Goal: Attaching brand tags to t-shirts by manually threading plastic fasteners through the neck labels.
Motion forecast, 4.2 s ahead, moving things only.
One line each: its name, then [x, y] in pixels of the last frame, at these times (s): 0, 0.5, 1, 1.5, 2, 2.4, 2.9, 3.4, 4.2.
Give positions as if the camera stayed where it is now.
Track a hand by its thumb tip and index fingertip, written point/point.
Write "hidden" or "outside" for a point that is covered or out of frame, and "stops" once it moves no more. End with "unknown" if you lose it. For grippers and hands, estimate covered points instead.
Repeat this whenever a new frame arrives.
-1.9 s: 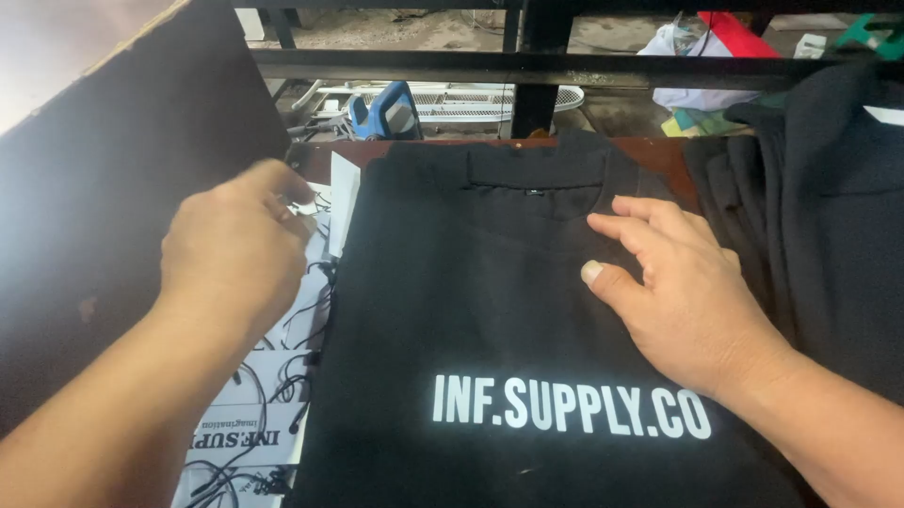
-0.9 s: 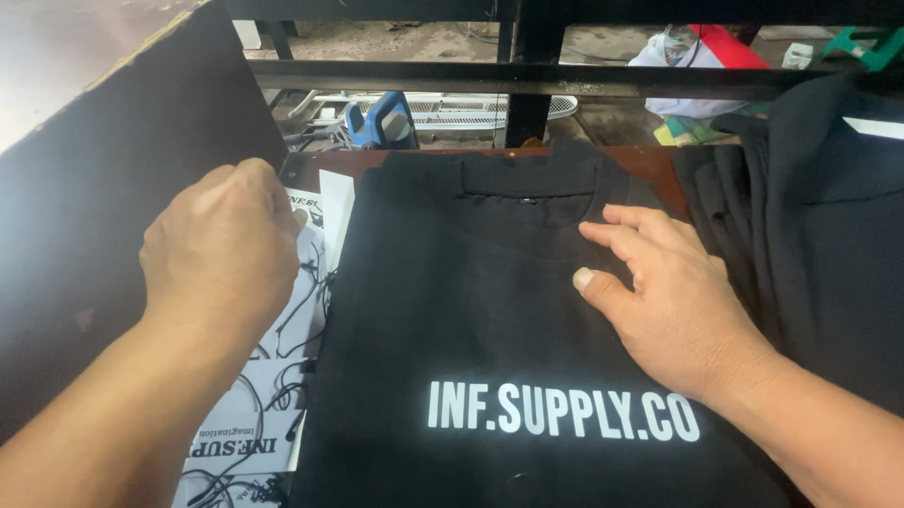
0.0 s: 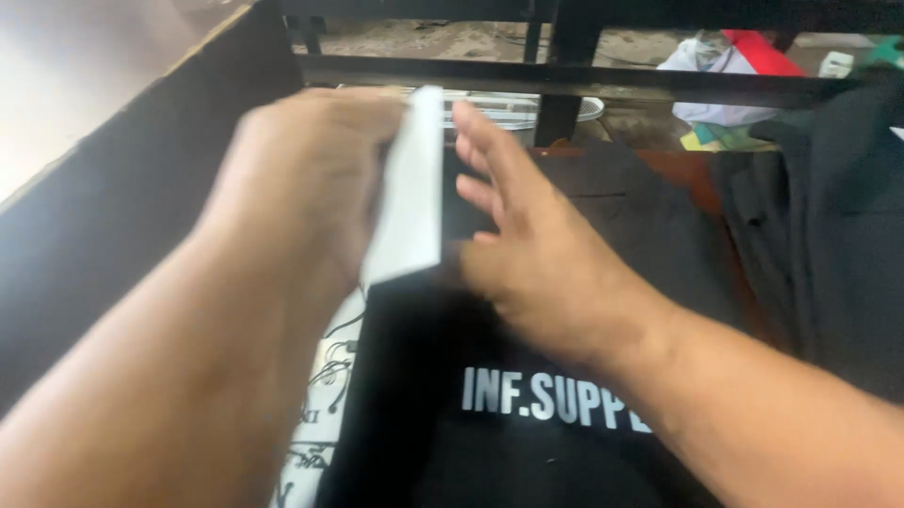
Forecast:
white hang tag with black string: [407, 195] [454, 302] [466, 312] [479, 322] [493, 333] [489, 336] [486, 339] [482, 342] [486, 354]
left hand: [408, 135]/[395, 136] [446, 221]/[456, 227] [591, 281]/[584, 298] [526, 218]/[525, 240] [514, 210]/[515, 235] [562, 224]/[561, 249] [569, 246]/[541, 192] [537, 184]/[538, 202] [534, 205]/[548, 215]
right hand: [438, 253]/[460, 109] [619, 258]/[599, 242] [621, 275]/[610, 257] [613, 286]/[594, 285] [609, 237]/[590, 253] [571, 247]/[571, 270] [590, 228]/[598, 256] [580, 196]/[572, 184] [577, 181]/[584, 191]

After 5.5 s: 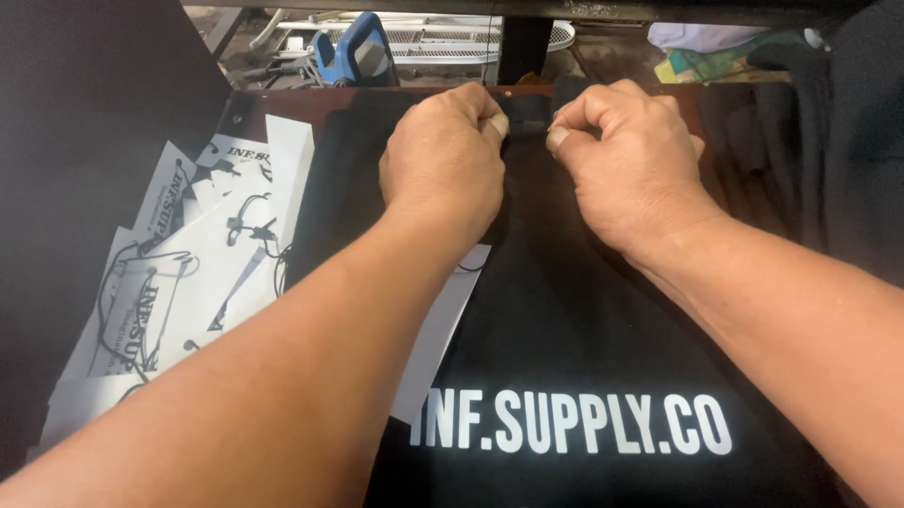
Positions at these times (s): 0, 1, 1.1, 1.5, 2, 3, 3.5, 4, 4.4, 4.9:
left hand: [491, 123]/[501, 141] [503, 129]/[507, 144] [499, 124]/[508, 136] [496, 122]/[504, 141] [492, 124]/[501, 143] [500, 135]/[506, 154] [513, 137]/[518, 123] [507, 130]/[506, 146] [495, 111]/[507, 113] [512, 97]/[508, 94]
right hand: [559, 134]/[551, 146] [543, 137]/[535, 143] [546, 131]/[538, 139] [557, 131]/[546, 144] [558, 130]/[547, 143] [552, 130]/[545, 143] [553, 132]/[541, 147] [552, 130]/[547, 146] [555, 129]/[547, 143] [524, 111]/[519, 117]

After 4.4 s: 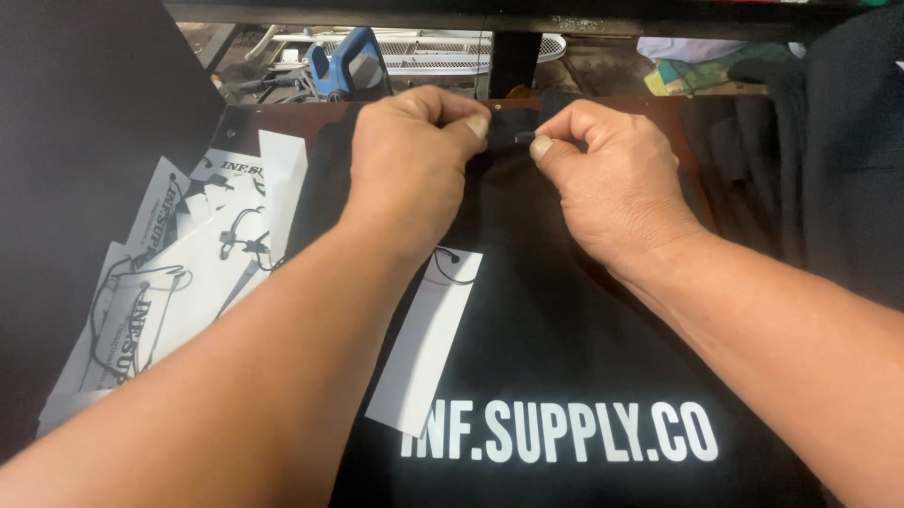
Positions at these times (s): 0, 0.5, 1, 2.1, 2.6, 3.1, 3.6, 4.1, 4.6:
left hand: [482, 126]/[494, 128] [498, 114]/[493, 111] [481, 108]/[475, 128] [495, 139]/[496, 157] [484, 130]/[488, 147] [493, 139]/[494, 152] [488, 136]/[496, 156] stops
right hand: [541, 143]/[533, 157] [509, 127]/[505, 132] [552, 124]/[542, 116] [541, 159]/[539, 167] [544, 160]/[539, 159] stops

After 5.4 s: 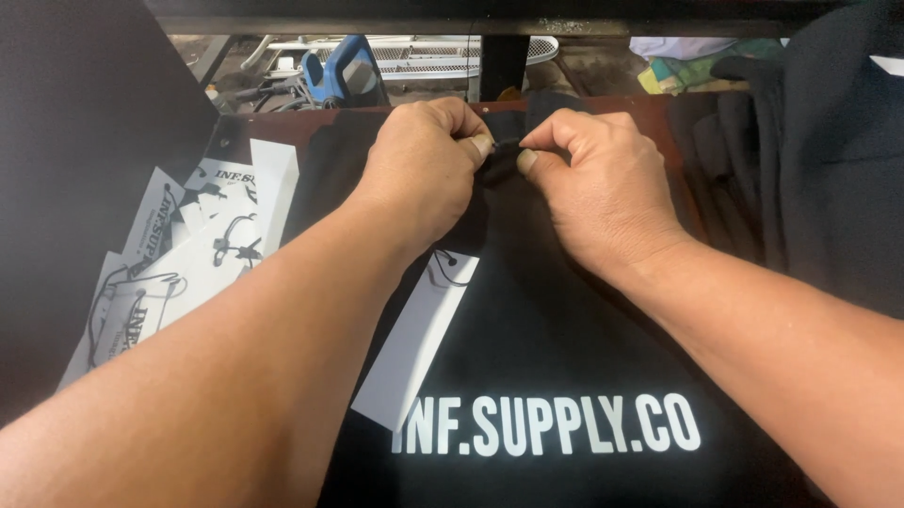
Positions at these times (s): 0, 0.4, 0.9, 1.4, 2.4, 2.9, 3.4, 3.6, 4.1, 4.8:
white hang tag with black string: [415, 339] [415, 338] [415, 337] [415, 336] [416, 337] [413, 337] [413, 344] [413, 348] [447, 171] [447, 171]
left hand: [479, 146]/[487, 160] [483, 146]/[493, 162] [489, 147]/[499, 161] [461, 113]/[482, 127] [501, 143]/[498, 158] [453, 144]/[466, 126] [443, 141]/[441, 116] [452, 146]/[437, 133] [545, 220]/[505, 185] outside/[766, 423]
right hand: [529, 157]/[523, 156] [527, 157]/[519, 158] [525, 153]/[523, 158] [525, 155]/[526, 163] [538, 152]/[526, 155] [519, 140]/[511, 149] [516, 134]/[520, 152] [545, 124]/[550, 152] [764, 95]/[773, 112] [807, 409]/[785, 404]

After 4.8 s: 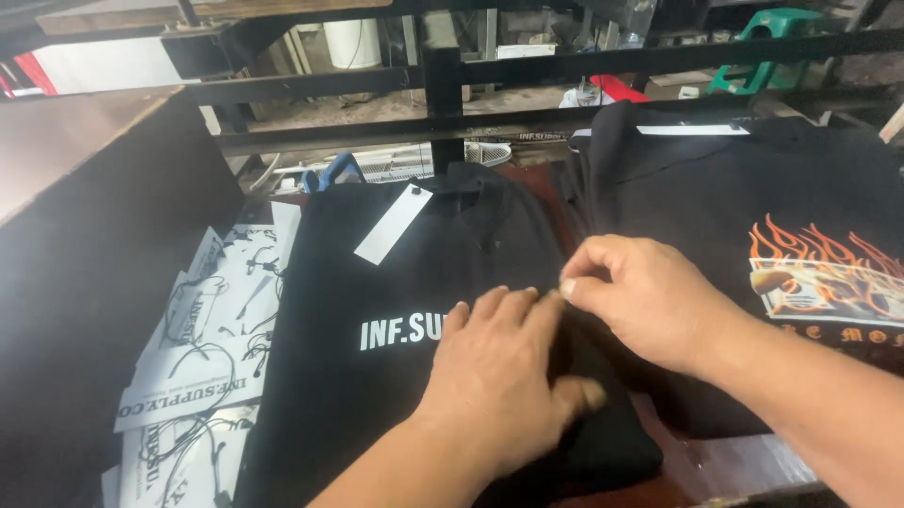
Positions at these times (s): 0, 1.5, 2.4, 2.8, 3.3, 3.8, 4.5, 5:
folded black INF.SUPPLY.CO t-shirt: [431, 317] [431, 317] [424, 304] [424, 294] [404, 276] [398, 195] [435, 326] [481, 286]
white hang tag with black string: [393, 224] [393, 224] [393, 224] [393, 224] [394, 224] [399, 223] [405, 222] [440, 158]
left hand: [596, 387]/[560, 303] [501, 498]/[482, 440] [403, 348]/[427, 335] [442, 329]/[395, 383] [382, 494]/outside [98, 296]/[264, 325] [306, 260]/[287, 278] [332, 245]/[371, 223]
right hand: [573, 288]/[571, 293] [544, 345]/[576, 284] [547, 255]/[545, 270] [538, 196]/[517, 244] [524, 175]/[501, 162] [544, 121]/[523, 179] [516, 222]/[513, 232] [577, 181]/[593, 151]

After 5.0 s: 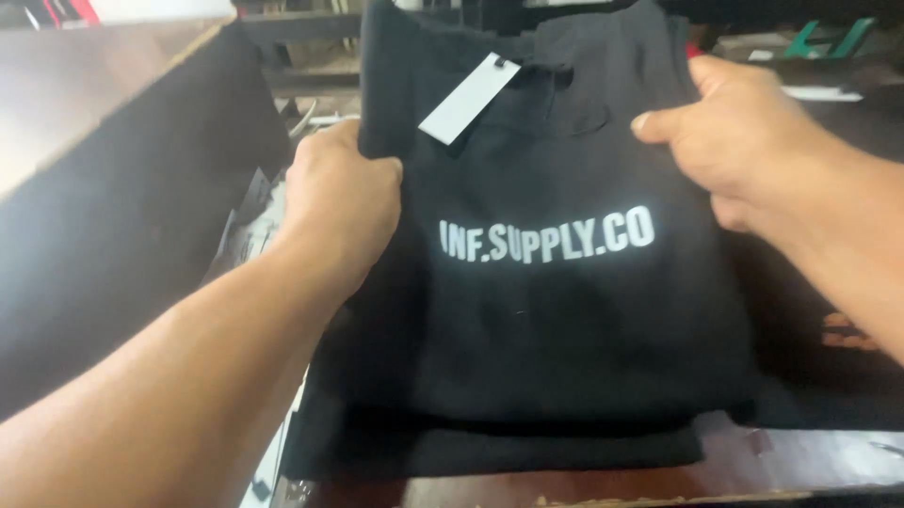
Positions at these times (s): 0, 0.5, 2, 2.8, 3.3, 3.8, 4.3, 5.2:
folded black INF.SUPPLY.CO t-shirt: [537, 233] outside [512, 163] [512, 163] [512, 163] [512, 163] [512, 163] hidden
white hang tag with black string: hidden hidden hidden [265, 162] [285, 214] [272, 238] [263, 241] [299, 212]
left hand: [371, 187]/[409, 164] [666, 167]/[678, 93] [263, 201]/[241, 196] [177, 186]/[200, 191] [224, 181]/[238, 180] [231, 187]/[236, 205] [238, 210]/[243, 210] [341, 206]/[283, 153]
right hand: [635, 122]/[653, 88] outside [507, 203]/[516, 171] [293, 178]/[285, 130] [317, 195]/[305, 215] [273, 202]/[273, 211] [282, 207]/[279, 214] [309, 154]/[287, 139]

